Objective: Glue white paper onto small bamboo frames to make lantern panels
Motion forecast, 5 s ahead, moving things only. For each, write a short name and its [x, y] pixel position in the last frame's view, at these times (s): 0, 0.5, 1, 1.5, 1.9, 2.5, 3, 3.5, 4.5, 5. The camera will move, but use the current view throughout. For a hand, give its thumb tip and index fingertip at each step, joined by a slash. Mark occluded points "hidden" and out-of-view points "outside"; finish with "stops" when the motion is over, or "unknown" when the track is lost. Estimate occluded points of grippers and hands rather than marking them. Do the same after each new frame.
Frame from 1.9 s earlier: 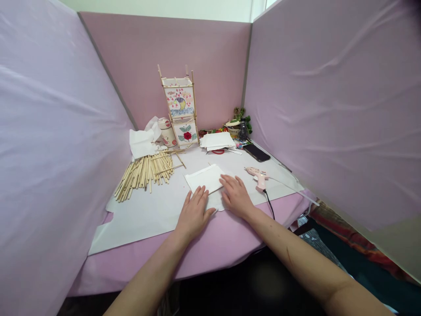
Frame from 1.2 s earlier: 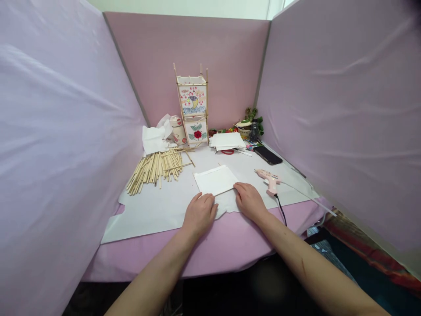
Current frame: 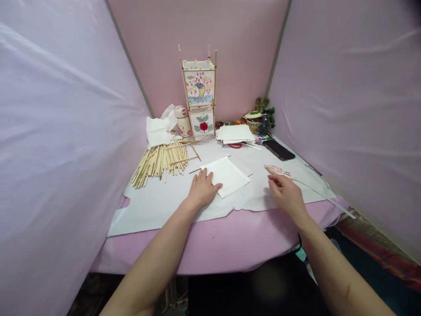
pink hot glue gun: [280, 175] [281, 176] [263, 176] [249, 187] [234, 189] [232, 192] [232, 192] [235, 195] [239, 192] [245, 189]
right hand: [270, 182]/[266, 179] [276, 181]/[285, 183] [260, 191]/[255, 177] [244, 195]/[239, 195] [231, 197]/[237, 206] [228, 198]/[234, 206] [228, 198]/[233, 207] [231, 202]/[238, 213] [235, 199]/[244, 212] [240, 195]/[247, 208]

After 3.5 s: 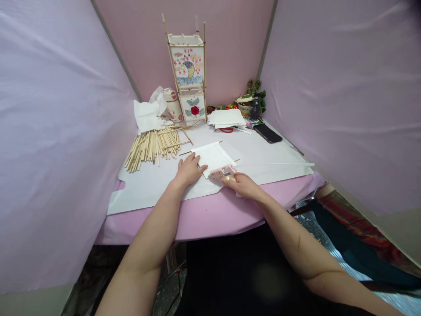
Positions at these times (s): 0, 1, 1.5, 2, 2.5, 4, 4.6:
pink hot glue gun: [225, 173] [229, 171] [234, 168] [238, 167] [243, 166] [251, 162] [251, 163]
right hand: [222, 179]/[229, 190] [225, 176]/[233, 188] [230, 173]/[236, 185] [232, 171]/[240, 185] [237, 169]/[245, 183] [245, 165]/[249, 176] [245, 164]/[251, 176]

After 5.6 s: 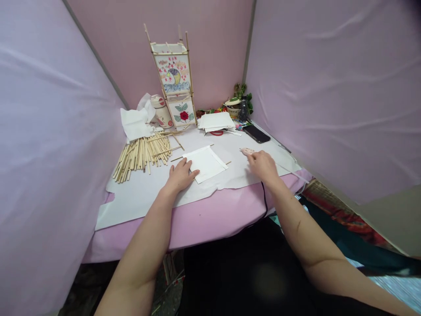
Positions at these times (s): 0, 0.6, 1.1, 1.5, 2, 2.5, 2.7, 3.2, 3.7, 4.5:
right hand: [248, 157]/[248, 161] [230, 166]/[228, 168] [231, 164]/[227, 165] [227, 166]/[227, 162] [227, 168]/[222, 165] [218, 174]/[215, 172] [213, 176]/[212, 172] [216, 180]/[208, 174] [204, 187]/[203, 173] [199, 188]/[200, 173]

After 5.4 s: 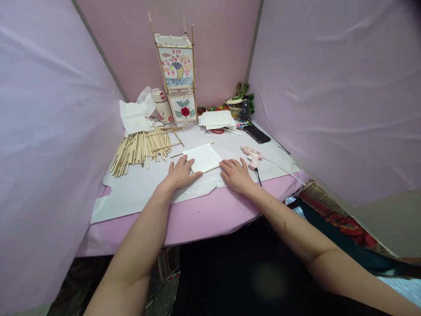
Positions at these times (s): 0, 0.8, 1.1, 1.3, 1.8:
left hand: [202, 172]/[194, 160] [217, 186]/[211, 168] [215, 186]/[206, 170] [209, 179]/[204, 169] [192, 176]/[199, 174]
right hand: [223, 172]/[219, 165] [217, 176]/[210, 167] [218, 174]/[214, 166] [218, 174]/[215, 165] [223, 172]/[219, 163]

